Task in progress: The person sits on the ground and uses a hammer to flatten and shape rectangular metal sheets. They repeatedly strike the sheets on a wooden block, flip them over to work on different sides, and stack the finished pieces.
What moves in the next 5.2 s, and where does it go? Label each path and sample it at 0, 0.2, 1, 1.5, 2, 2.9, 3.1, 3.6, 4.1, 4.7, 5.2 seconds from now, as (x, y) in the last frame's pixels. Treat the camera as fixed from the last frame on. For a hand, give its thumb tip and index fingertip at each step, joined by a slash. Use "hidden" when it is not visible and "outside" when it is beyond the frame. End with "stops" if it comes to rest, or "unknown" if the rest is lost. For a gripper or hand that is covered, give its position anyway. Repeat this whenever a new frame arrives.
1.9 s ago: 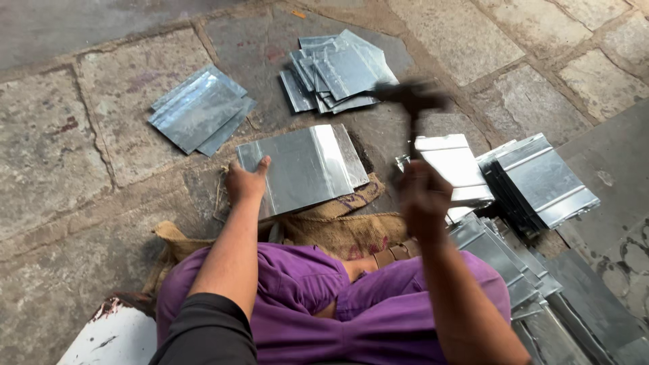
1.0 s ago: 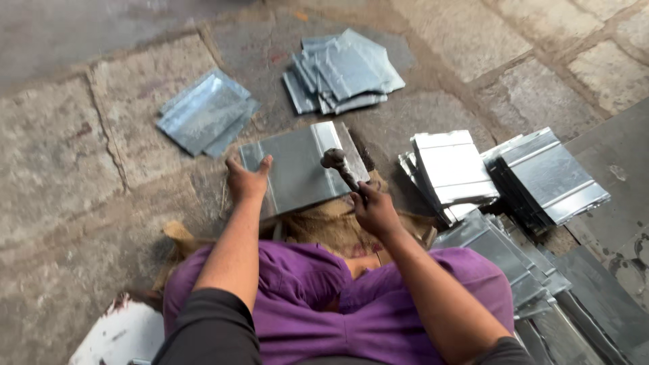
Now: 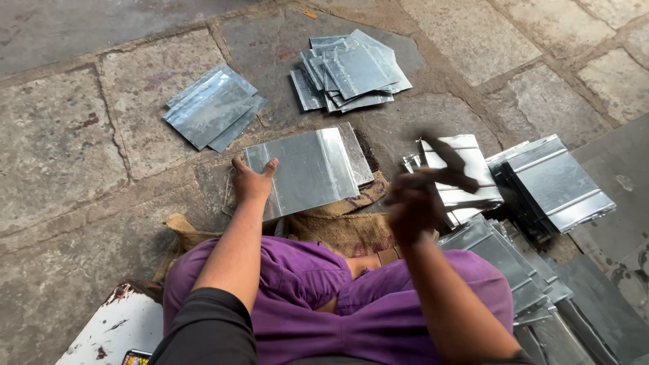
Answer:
ball-peen hammer: (434, 174) (354, 161) (464, 140) (431, 118) (405, 117) (350, 154) (395, 119) (402, 113) (385, 115) (368, 135) (373, 132)
flattened metal sheet: (301, 172) (302, 182) (300, 175) (301, 174) (301, 181) (302, 189) stops
right hand: (396, 183)/(393, 174) (364, 177)/(366, 165) (417, 171)/(407, 165) (404, 172)/(407, 149) (398, 164)/(391, 158) (358, 170)/(357, 167) (391, 169)/(378, 168) (394, 163)/(389, 147) (386, 160)/(376, 157) (363, 161)/(359, 164) (379, 167)/(371, 167)

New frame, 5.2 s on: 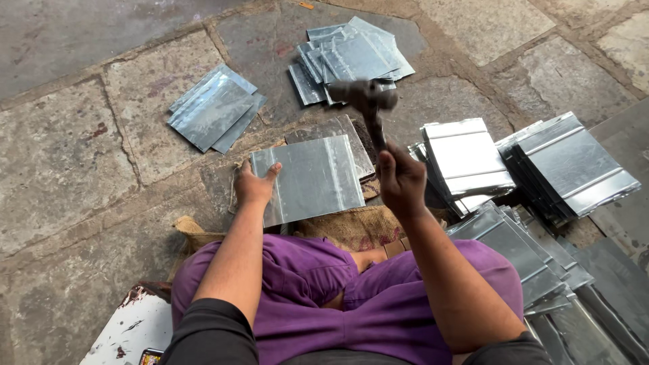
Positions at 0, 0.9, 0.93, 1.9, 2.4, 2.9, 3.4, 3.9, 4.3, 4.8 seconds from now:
ball-peen hammer: (372, 120) (353, 152) (354, 155) (392, 139) (370, 165) (368, 155) (372, 142) (374, 140) (372, 146) (376, 132)
flattened metal sheet: (306, 179) (301, 165) (301, 164) (299, 158) (296, 154) (299, 157) (299, 158) (299, 161) (302, 160) (305, 173)
left hand: (282, 165)/(243, 161) (270, 153)/(246, 164) (269, 153)/(247, 164) (264, 146)/(244, 154) (263, 144)/(239, 151) (264, 143)/(240, 150) (265, 146)/(242, 153) (268, 149)/(246, 157) (272, 149)/(248, 154) (276, 156)/(257, 164)
right hand: (380, 155)/(373, 156) (366, 179)/(367, 178) (367, 180)/(367, 178) (397, 170)/(391, 175) (382, 183)/(386, 184) (382, 174)/(383, 174) (383, 171)/(381, 178) (382, 170)/(379, 177) (380, 169)/(382, 173) (379, 160)/(376, 168)

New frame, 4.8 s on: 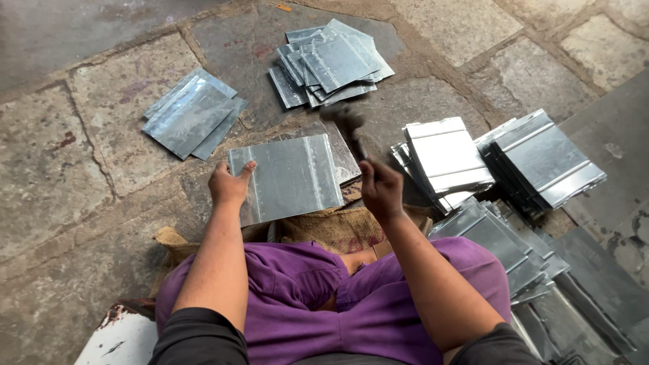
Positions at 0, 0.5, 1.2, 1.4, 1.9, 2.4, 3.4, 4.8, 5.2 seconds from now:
ball-peen hammer: (354, 137) (347, 152) (354, 168) stops
flattened metal sheet: (285, 178) (282, 183) (317, 40) (362, 80) stops
ridged metal sheet: (489, 240) (489, 240) (489, 240) (489, 240) (489, 240) (489, 240) (489, 240) (401, 206) (335, 224)
left hand: (254, 164)/(235, 172) (243, 165)/(231, 174) (215, 14)/(222, 43) (290, 44)/(276, 46) (222, 161)/(223, 167) (250, 159)/(245, 163) (273, 161)/(271, 160) (312, 163)/(321, 168) (331, 174)/(340, 196)
right hand: (359, 164)/(356, 172) (354, 167)/(355, 161) (420, 174)/(411, 153) (450, 193)/(444, 175) (454, 225)/(441, 202) (404, 203)/(401, 194) (479, 201)/(487, 197) (458, 152)/(457, 150) (390, 167)/(383, 157)

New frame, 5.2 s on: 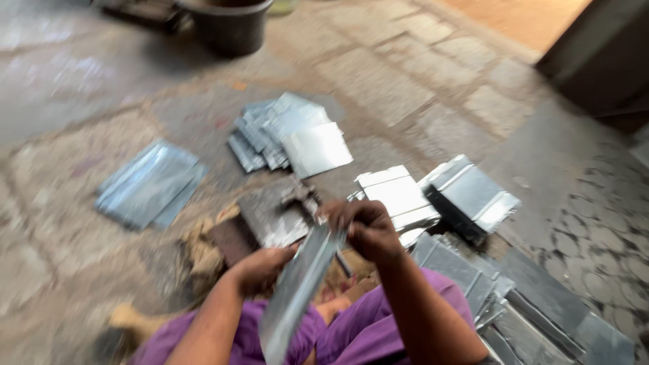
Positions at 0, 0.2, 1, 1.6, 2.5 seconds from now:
ball-peen hammer: (311, 208) (311, 208) (311, 208) (311, 208) (310, 235)
ridged metal sheet: (299, 289) (288, 271) (237, 246) (229, 244) (247, 236)
left hand: (290, 243)/(299, 264) (250, 231)/(259, 240) (176, 241)/(170, 240) (171, 240)/(173, 243) (222, 234)/(180, 236)
right hand: (344, 228)/(338, 220) (331, 208)/(330, 186) (306, 245)/(305, 230) (313, 246)/(324, 231) (317, 241)/(327, 232)

